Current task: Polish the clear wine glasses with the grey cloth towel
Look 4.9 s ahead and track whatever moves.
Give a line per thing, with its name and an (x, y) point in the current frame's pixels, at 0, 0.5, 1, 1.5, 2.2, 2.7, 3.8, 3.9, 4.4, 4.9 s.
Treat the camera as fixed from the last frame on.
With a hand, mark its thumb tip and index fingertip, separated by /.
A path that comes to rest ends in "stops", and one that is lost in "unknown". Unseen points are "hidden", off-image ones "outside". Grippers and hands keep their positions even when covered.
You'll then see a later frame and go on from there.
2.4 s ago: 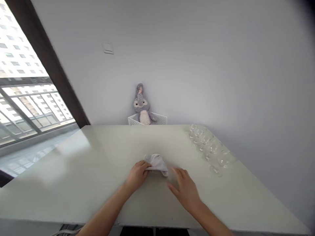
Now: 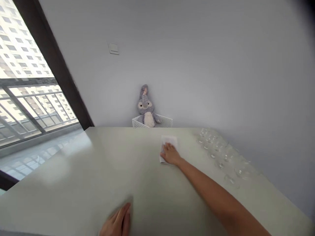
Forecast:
grey cloth towel: (169, 147) (176, 202) (149, 165) (182, 208) (158, 202) stops
clear wine glass: (238, 174) (238, 174) (238, 174) (238, 174) (221, 166) (184, 159) (121, 137) (121, 138) (121, 137) hidden
clear wine glass: hidden hidden hidden hidden hidden (225, 159) (216, 157) (214, 157) (163, 156) (121, 142)
right hand: (160, 153)/(164, 146) outside/(168, 205) (142, 178)/(144, 162) (198, 208)/(190, 193) (215, 175)/(213, 168) (224, 166)/(229, 161) (212, 163)/(211, 160) (209, 163)/(208, 161) (167, 167)/(165, 156) (170, 168)/(166, 163)

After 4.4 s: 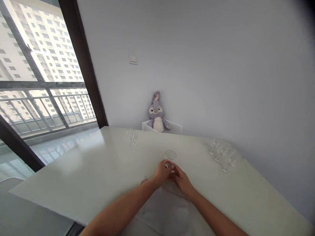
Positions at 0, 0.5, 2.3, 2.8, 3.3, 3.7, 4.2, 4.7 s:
clear wine glass: (170, 161) (131, 142) hidden hidden hidden hidden hidden hidden
clear wine glass: hidden hidden (227, 165) (223, 162) (200, 162) (156, 156) (139, 152) (124, 148)
left hand: (173, 168)/(172, 163) (134, 146)/(133, 145) unknown
right hand: (173, 173)/(172, 161) (176, 174)/(172, 168) (223, 168)/(229, 164) (218, 166)/(219, 162) (192, 167)/(192, 165) (153, 164)/(150, 162) (196, 164)/(197, 162) (213, 157)/(216, 156)

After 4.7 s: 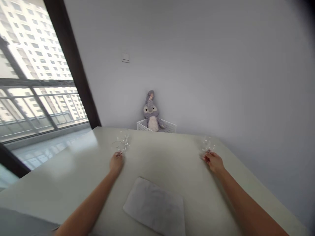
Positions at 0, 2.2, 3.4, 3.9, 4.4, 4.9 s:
grey cloth towel: (156, 207) (156, 207) (156, 207) (150, 197) (167, 145) (223, 157)
clear wine glass: (208, 149) (120, 158) stops
clear wine glass: hidden (194, 150) (115, 170) (115, 168) (112, 173) (111, 177)
left hand: (121, 157)/(122, 154) (135, 177)/(136, 174) (104, 175)/(103, 173) (107, 169)/(115, 165) (110, 177)/(113, 171) (111, 178)/(114, 171)
right hand: (204, 153)/(208, 152) (192, 152)/(192, 152) (130, 175)/(126, 170) (148, 205)/(140, 189) (164, 145)/(164, 141) (217, 154)/(218, 151)

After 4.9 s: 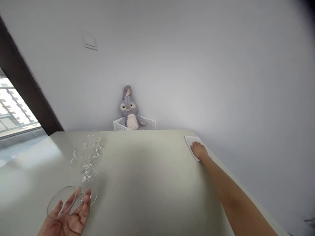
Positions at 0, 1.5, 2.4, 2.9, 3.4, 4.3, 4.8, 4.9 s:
grey cloth towel: (196, 147) (183, 163) (142, 184) (150, 183) (152, 172) (147, 180) (150, 179) (141, 187)
clear wine glass: (71, 200) (133, 155) (138, 161) (138, 164) stops
left hand: (70, 203)/(77, 190) (129, 152)/(131, 149) (140, 164)/(141, 156) (140, 167)/(143, 157) (140, 167)/(142, 155) (142, 168)/(144, 157) (141, 172)/(144, 158) (141, 167)/(144, 159)
right hand: (192, 146)/(192, 143) (186, 151)/(182, 154) (141, 173)/(139, 171) (147, 168)/(143, 168) (149, 166)/(143, 169) (149, 164)/(144, 167) (147, 166)/(143, 167) (143, 171)/(141, 171)

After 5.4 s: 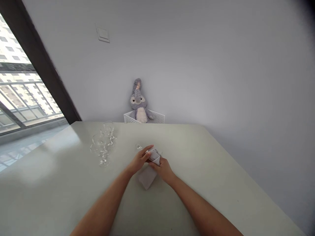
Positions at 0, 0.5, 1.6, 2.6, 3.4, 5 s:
grey cloth towel: (150, 170) (159, 169) (168, 162) (162, 147) (156, 156) (154, 181)
clear wine glass: (149, 153) (153, 153) (161, 155) (157, 151) (140, 145) (182, 137)
left hand: (151, 152)/(154, 147) (148, 155)/(151, 151) (156, 160)/(157, 155) (155, 159)/(156, 161) (143, 145)/(140, 140) (159, 162)/(157, 149)
right hand: (151, 163)/(150, 162) (159, 159)/(157, 158) (171, 144)/(167, 151) (157, 155)/(155, 150) (162, 158)/(157, 154) (178, 140)/(177, 142)

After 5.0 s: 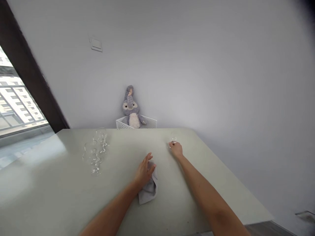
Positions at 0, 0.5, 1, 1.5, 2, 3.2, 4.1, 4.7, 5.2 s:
grey cloth towel: (149, 186) (149, 186) (147, 179) (161, 177) (166, 171) (158, 173) (159, 169) (172, 149) (162, 160)
clear wine glass: (94, 162) (94, 162) (94, 162) (94, 161) (139, 154) (153, 160) (152, 161) (149, 156) (161, 166)
left hand: (153, 166)/(151, 154) (151, 165)/(152, 157) (132, 158)/(129, 154) (79, 170)/(91, 163) (132, 154)/(132, 155) (155, 165)/(156, 155) (152, 160)/(153, 156) (145, 160)/(143, 155) (153, 165)/(156, 161)
right hand: (170, 144)/(170, 146) (178, 142)/(178, 140) (151, 172)/(152, 176) (164, 158)/(162, 160) (170, 156)/(169, 153) (159, 165)/(154, 163) (157, 170)/(152, 165) (169, 157)/(165, 150) (165, 156)/(161, 158)

